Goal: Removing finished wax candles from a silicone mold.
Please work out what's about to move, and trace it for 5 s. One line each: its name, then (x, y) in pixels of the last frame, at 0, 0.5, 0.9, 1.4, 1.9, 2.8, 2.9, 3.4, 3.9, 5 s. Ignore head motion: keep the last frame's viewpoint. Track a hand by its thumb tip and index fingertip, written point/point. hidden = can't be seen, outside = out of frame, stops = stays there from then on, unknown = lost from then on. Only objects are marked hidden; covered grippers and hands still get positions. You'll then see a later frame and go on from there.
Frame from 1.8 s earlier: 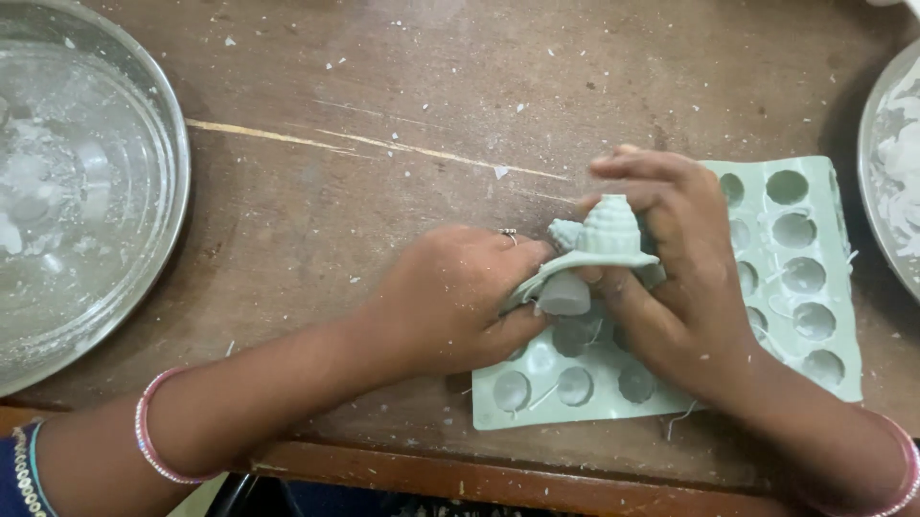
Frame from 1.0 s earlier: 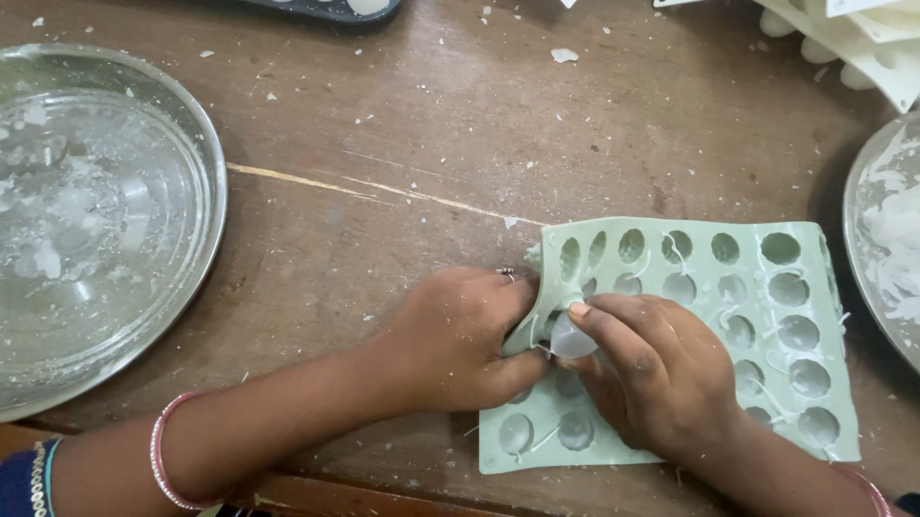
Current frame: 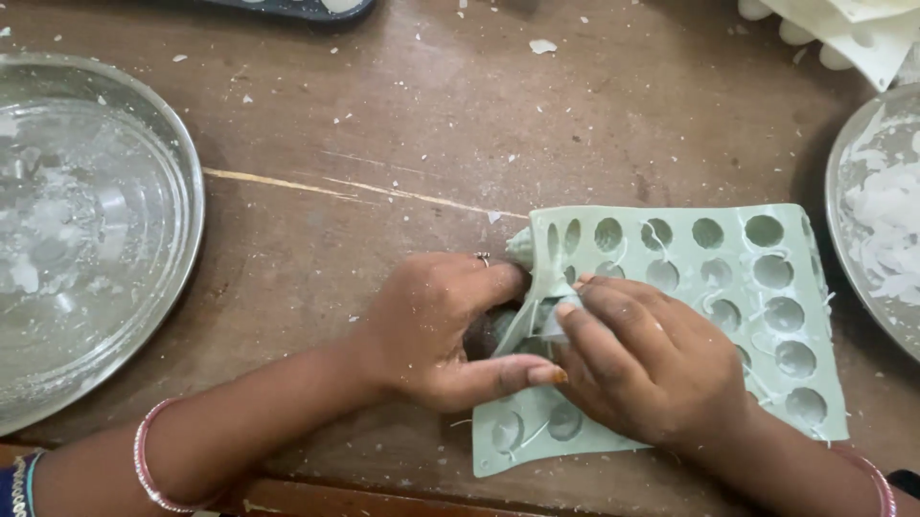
green silicone mold: (661, 330) (664, 329) (654, 340) (644, 326) (645, 316) (660, 327) (661, 325) (660, 324) (661, 326) (660, 332)
white wax candle: (561, 317) (563, 314) (576, 315) (560, 318) (576, 298) (570, 302) (572, 296) (570, 323) (568, 350) hidden
left hand: (541, 372)/(507, 316) (535, 308)/(477, 315) (537, 309)/(487, 317) (527, 310)/(496, 307) (530, 320)/(484, 312) (528, 337)/(490, 311) (533, 339)/(483, 312) (554, 360)/(509, 304) (536, 326)/(494, 321) (527, 283)/(492, 299)
right hand: (555, 333)/(585, 302) (549, 354)/(537, 316) (558, 357)/(554, 313) (540, 356)/(532, 325) (551, 323)/(548, 298) (550, 334)/(554, 304) (553, 334)/(562, 298) (554, 347)/(569, 312) (545, 347)/(565, 315) (520, 367)/(528, 334)

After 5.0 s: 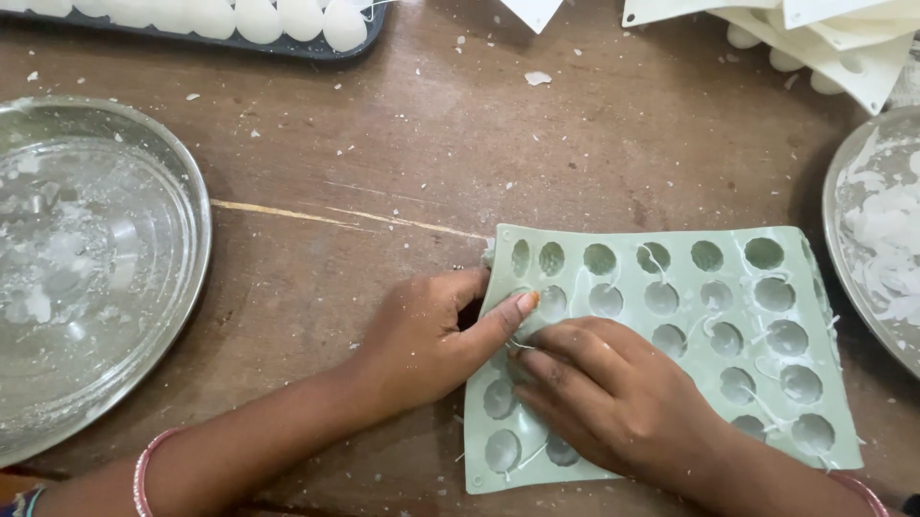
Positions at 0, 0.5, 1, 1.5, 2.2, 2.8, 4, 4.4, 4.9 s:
left hand: (527, 305)/(494, 320) (535, 323)/(490, 332) (539, 332)/(480, 346) (538, 339)/(471, 352) (543, 334)/(493, 356) (526, 315)/(520, 363) (553, 381)/(502, 358) (532, 379)/(506, 365) (516, 377)/(502, 360)
right hand: (522, 388)/(529, 355) (539, 379)/(540, 323) (551, 391)/(546, 332) (546, 377)/(551, 331) (570, 342)/(567, 312) (571, 346)/(564, 317) (569, 331)/(570, 309) (571, 341)/(564, 306) (575, 335)/(574, 308)

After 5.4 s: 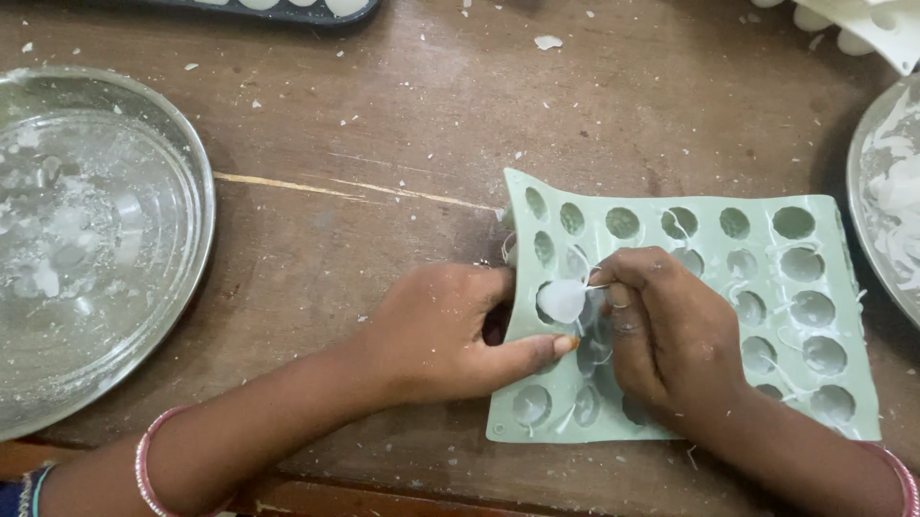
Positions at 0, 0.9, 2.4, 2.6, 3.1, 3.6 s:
green silicone mold: (683, 316) (679, 315) (674, 315) (679, 317) (696, 289) (696, 289)
white wax candle: (562, 300) (584, 294) (647, 250) (852, 192) (738, 270) (651, 331)
left hand: (561, 350)/(529, 325) (560, 341)/(508, 343) (535, 342)/(486, 339) (521, 328)/(465, 318) (606, 383)/(608, 292) (608, 347)/(602, 290)
right hand: (614, 288)/(605, 273) (634, 269)/(624, 264) (728, 234)/(713, 222) (806, 212)/(791, 183) (623, 320)/(600, 314) (689, 364)/(637, 309)

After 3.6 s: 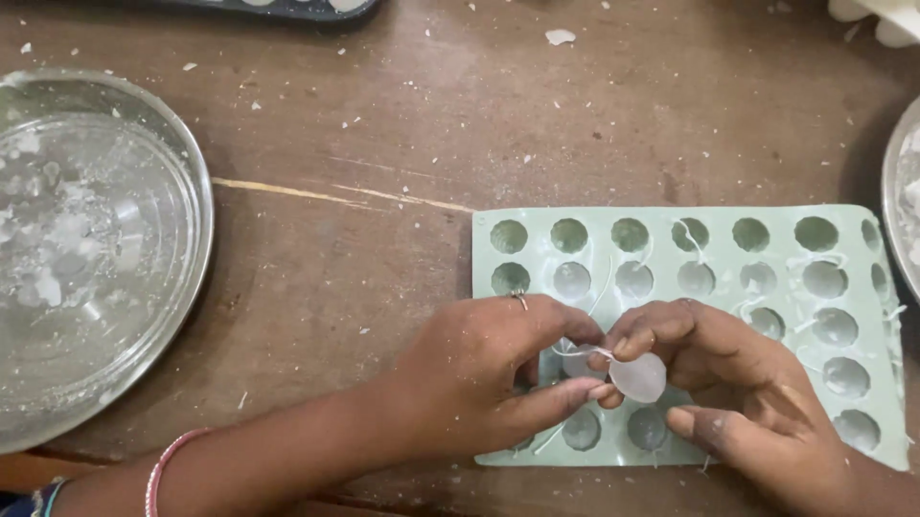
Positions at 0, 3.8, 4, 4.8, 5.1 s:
green silicone mold: (690, 333) (690, 333) (690, 333) (663, 347) (661, 354)
right hand: (677, 414)/(623, 353) (589, 357)/(572, 354) (605, 345)/(585, 336) (597, 317)/(623, 225) (593, 351)/(635, 317)

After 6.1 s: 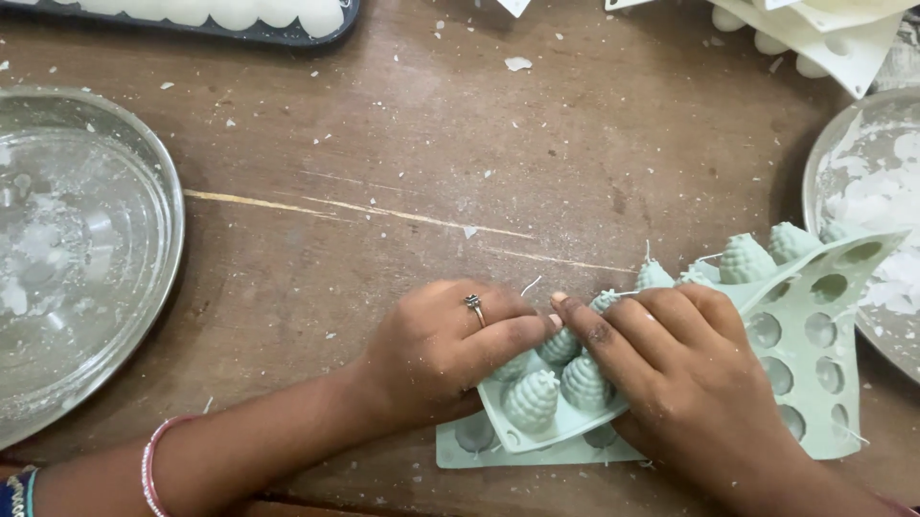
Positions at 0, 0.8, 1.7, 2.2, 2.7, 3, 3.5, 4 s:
green silicone mold: (661, 356) (659, 353) (627, 345) (592, 324) (619, 323) (639, 340) (641, 337) (646, 324)
white wax candle: hidden hidden hidden (576, 319) (550, 317) (546, 312) (548, 312) (593, 289)
left hand: (531, 361)/(547, 325) (540, 350)/(537, 329) (546, 319)/(527, 307) (557, 346)/(547, 286) (536, 351)/(540, 290) (533, 346)/(538, 293) (517, 330)/(525, 288) (517, 298)/(493, 234)
right hand: (608, 373)/(574, 304) (596, 364)/(576, 305) (590, 350)/(601, 297) unknown

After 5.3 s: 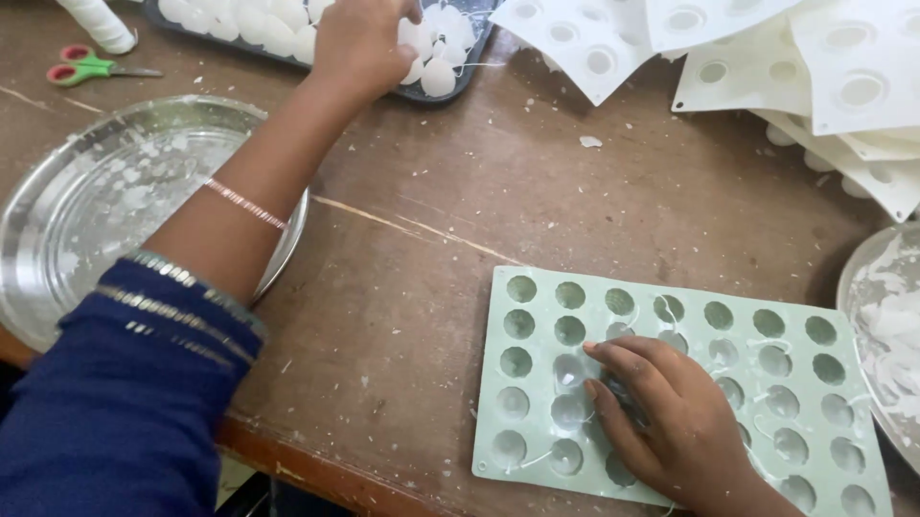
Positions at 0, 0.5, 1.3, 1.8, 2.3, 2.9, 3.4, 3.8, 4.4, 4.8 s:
green silicone mold: (673, 391) (673, 391) (658, 382) (668, 380) (672, 385) (685, 381) (690, 384) (692, 381) (682, 369) (681, 366)
white wax candle: hidden hidden (610, 324) (610, 324) hidden hidden (637, 363) (639, 356) (636, 316) (646, 311)
left hand: (414, 46)/(412, 14) (468, 25)/(461, 11) (617, 300)/(587, 266) (589, 348)/(611, 276) (589, 355)/(612, 310) (598, 332)/(598, 330) (593, 331)/(600, 329) (604, 351)/(615, 329) (628, 352)/(653, 306) (642, 344)/(664, 304)
right hand: (594, 390)/(594, 345) (585, 382)/(586, 348) (617, 344)/(634, 286) (635, 351)/(661, 263) (661, 357)/(677, 332) (672, 381)/(654, 320) (662, 362)/(666, 343) (667, 352)/(657, 326) (731, 313)/(728, 261) (804, 270)/(735, 263)

